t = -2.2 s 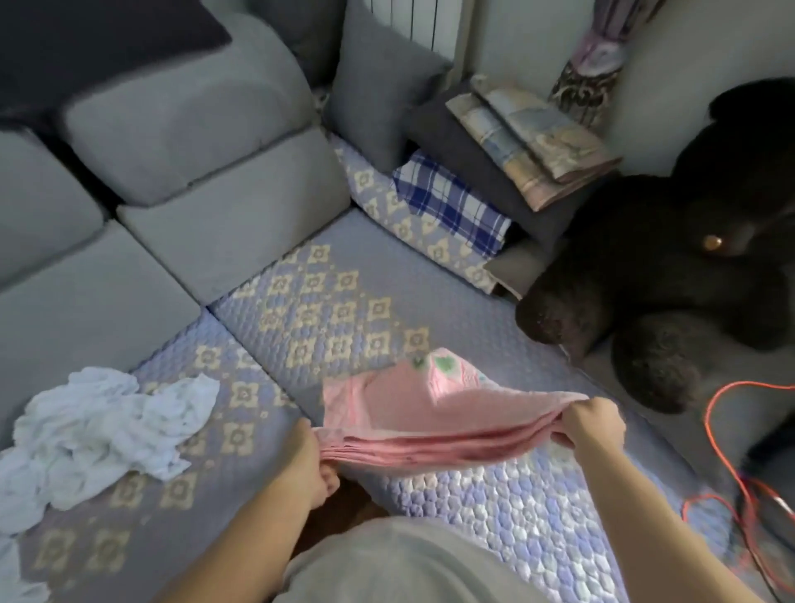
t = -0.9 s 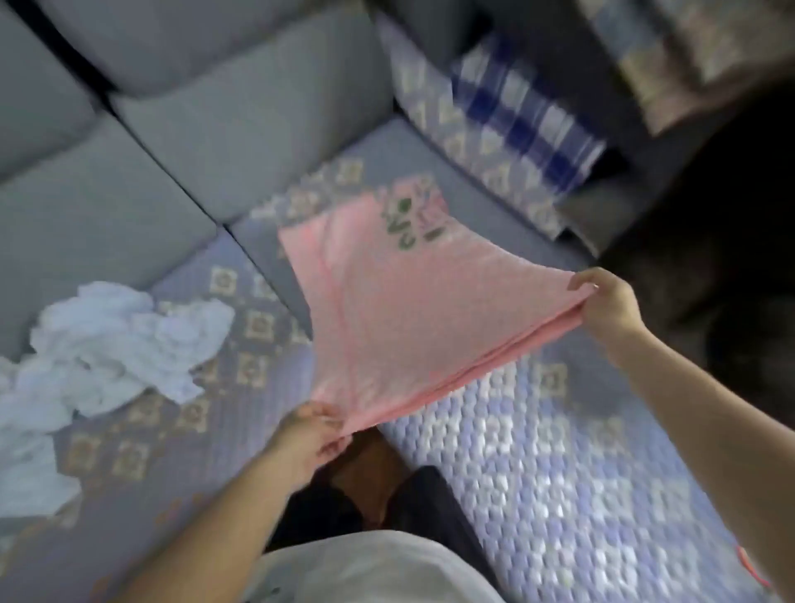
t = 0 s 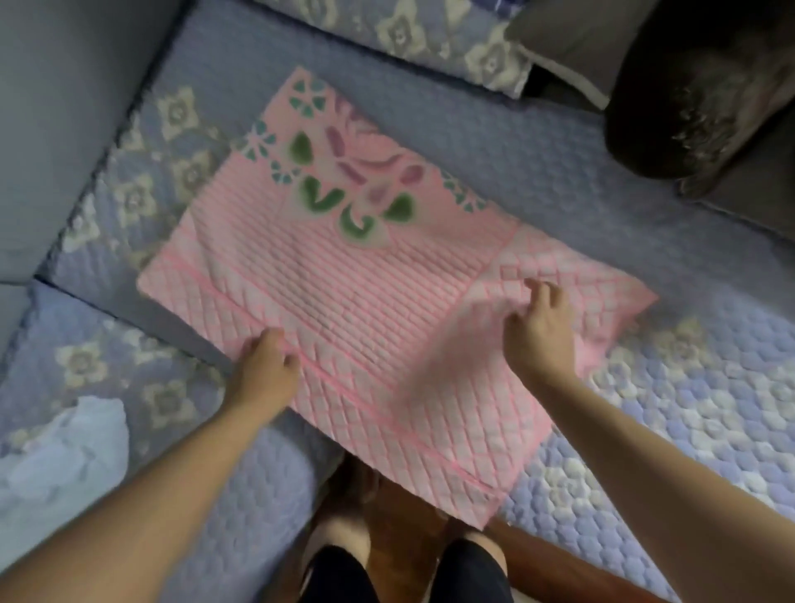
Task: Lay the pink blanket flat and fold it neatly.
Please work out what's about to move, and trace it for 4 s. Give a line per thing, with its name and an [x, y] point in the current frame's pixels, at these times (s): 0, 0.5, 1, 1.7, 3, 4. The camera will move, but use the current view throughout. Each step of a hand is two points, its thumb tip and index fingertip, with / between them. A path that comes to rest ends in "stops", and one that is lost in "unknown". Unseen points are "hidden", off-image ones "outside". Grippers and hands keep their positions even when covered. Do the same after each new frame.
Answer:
pink blanket: [385, 292] [361, 279] [343, 238] [338, 233] [371, 273] [420, 292]
left hand: [289, 357]/[278, 338] [324, 95]/[301, 91] [294, 107]/[287, 70] [352, 128]/[352, 94] [435, 428]/[426, 428] [509, 485]/[500, 465]
right hand: [520, 322]/[530, 288] [455, 201]/[481, 185] [444, 215]/[475, 193] [442, 135]/[461, 110] [545, 289]/[541, 298] [598, 273]/[582, 274]

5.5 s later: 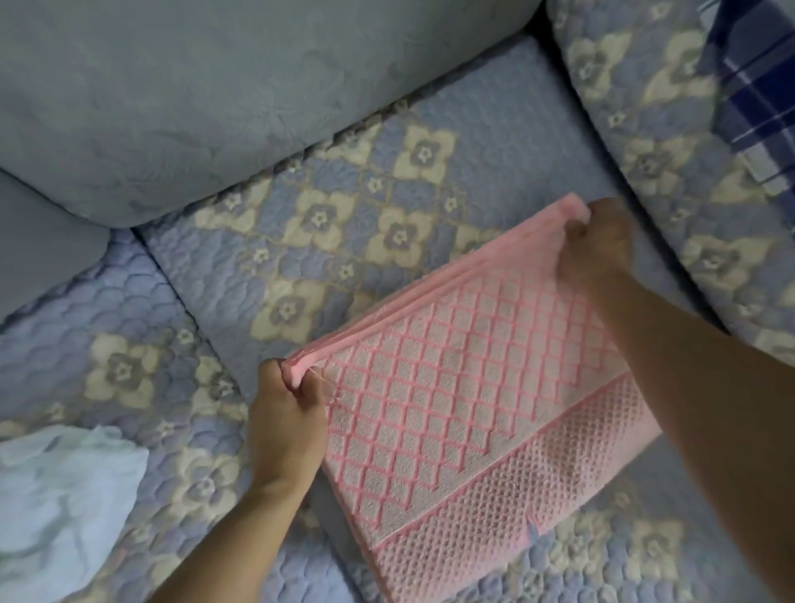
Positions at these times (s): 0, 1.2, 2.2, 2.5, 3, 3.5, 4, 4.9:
pink blanket: [478, 398] [489, 389] [593, 577] [576, 564] [567, 547] [565, 537] [566, 538] outside
left hand: [305, 371]/[302, 377] [417, 363]/[402, 314] outside [601, 354]/[551, 337] [591, 342]/[564, 337] [568, 435]/[588, 390] [598, 565]/[618, 519] [543, 590]/[548, 561]
right hand: [575, 222]/[588, 214] [587, 335]/[601, 299] [702, 581]/[739, 551] [650, 601]/[681, 572] outside/[678, 579] outside outside outside

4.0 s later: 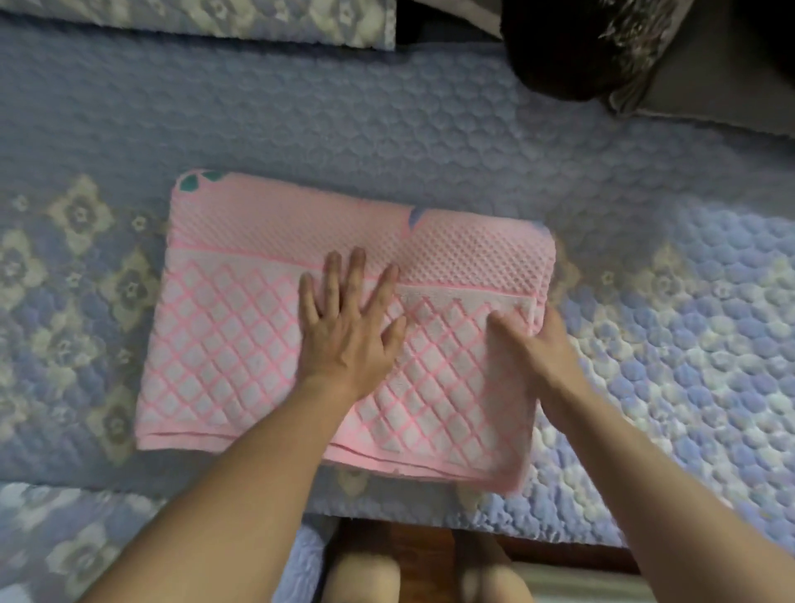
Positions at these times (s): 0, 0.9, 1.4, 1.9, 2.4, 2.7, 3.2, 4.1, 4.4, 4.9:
pink blanket: [352, 326] [333, 339] [263, 304] [278, 304] [278, 309] [277, 304] [275, 306] [270, 303] [261, 311] [148, 274]
left hand: [393, 318]/[381, 270] [224, 397]/[244, 370] [182, 391]/[115, 374] [82, 361]/[60, 324] [135, 311]/[93, 288] [203, 339]/[159, 318] [180, 351]/[151, 333] [136, 387]/[127, 429] [74, 379]/[159, 382] [43, 228]/[14, 197]
right hand: [496, 311]/[510, 298] [348, 306]/[348, 283] [193, 247]/[184, 180] [152, 172]/[199, 156] [169, 157]/[216, 162] [138, 162]/[194, 164] [149, 172]/[188, 175] [151, 185]/[203, 163] [147, 184]/[191, 206] [188, 228]/[191, 204]

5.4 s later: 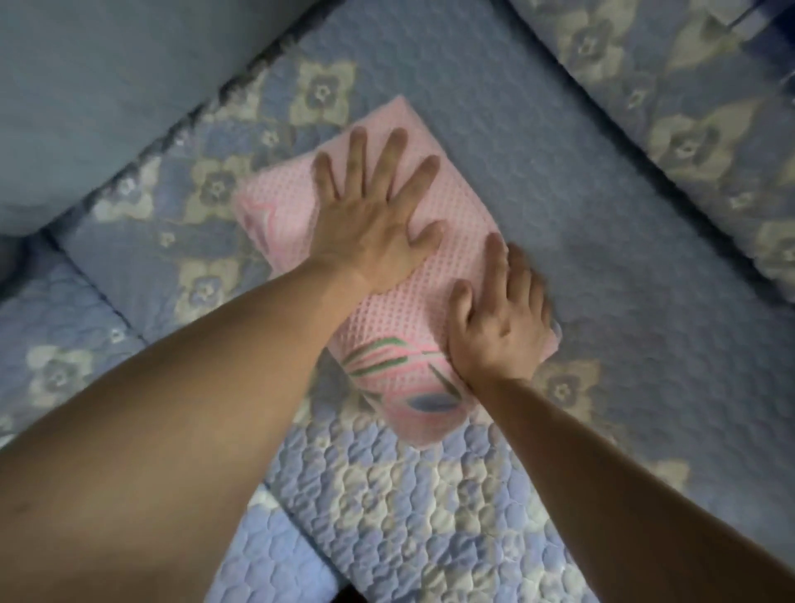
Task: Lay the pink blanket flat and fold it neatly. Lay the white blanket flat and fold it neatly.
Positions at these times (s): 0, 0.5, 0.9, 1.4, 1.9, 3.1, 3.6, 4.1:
pink blanket: [397, 274] [388, 271] [389, 294] [411, 294] stops
left hand: [438, 227]/[422, 163] [417, 368]/[386, 362] [390, 393]/[387, 413] outside outside unknown
right hand: [464, 282]/[500, 242] [463, 276]/[503, 223] [459, 283]/[492, 226] outside/[246, 550] outside unknown

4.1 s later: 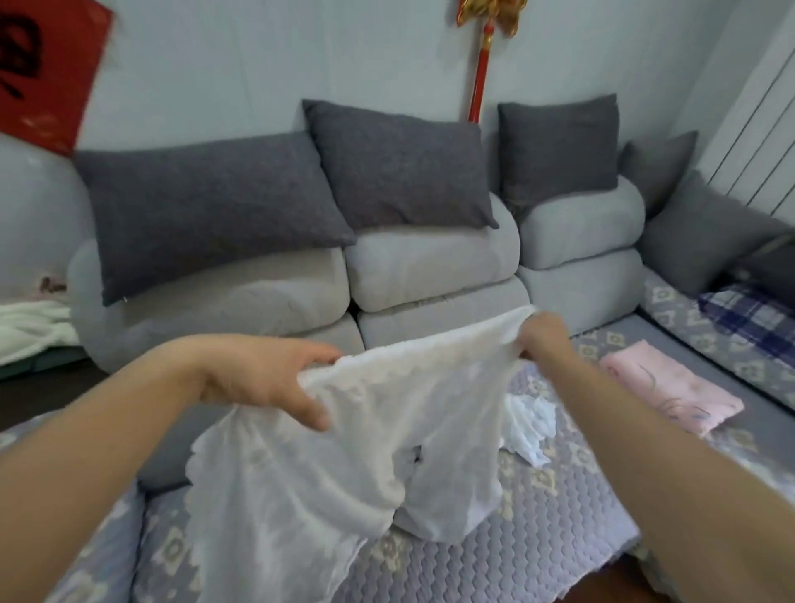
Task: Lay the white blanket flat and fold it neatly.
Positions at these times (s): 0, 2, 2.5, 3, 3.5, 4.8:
white lace blanket: [354, 460] hidden [366, 513] [366, 513] [319, 546] outside

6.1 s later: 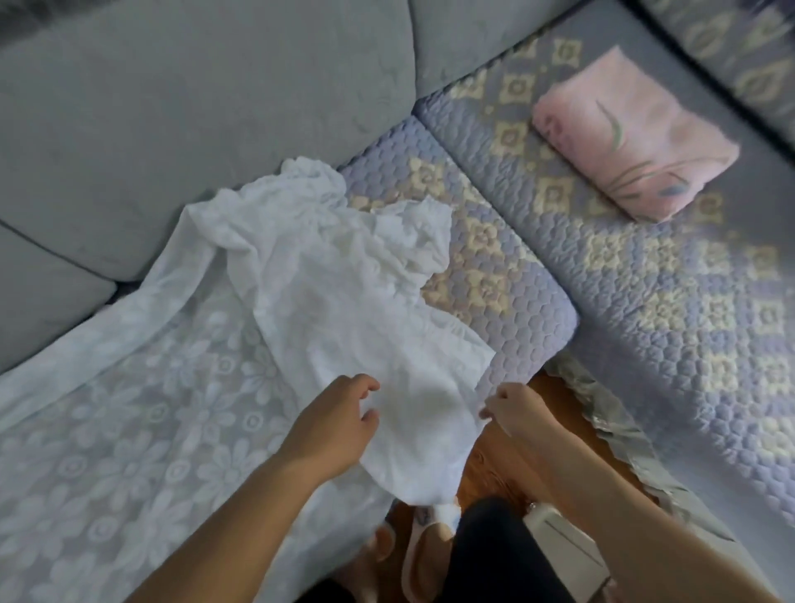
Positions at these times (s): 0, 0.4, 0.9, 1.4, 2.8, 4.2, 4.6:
white lace blanket: [230, 416] [257, 409] [408, 319] [260, 371] [509, 169] [589, 232] [626, 222]
left hand: [376, 401]/[381, 378] [386, 324]/[381, 287] [539, 171]/[544, 141] outside outside [682, 184]/[672, 173] [726, 107]/[711, 106]
right hand: [486, 407]/[486, 414] [462, 402]/[468, 393] [550, 109]/[557, 107] [441, 265]/[433, 255] [781, 48]/outside [748, 250]/[746, 255] [768, 258]/[759, 271]

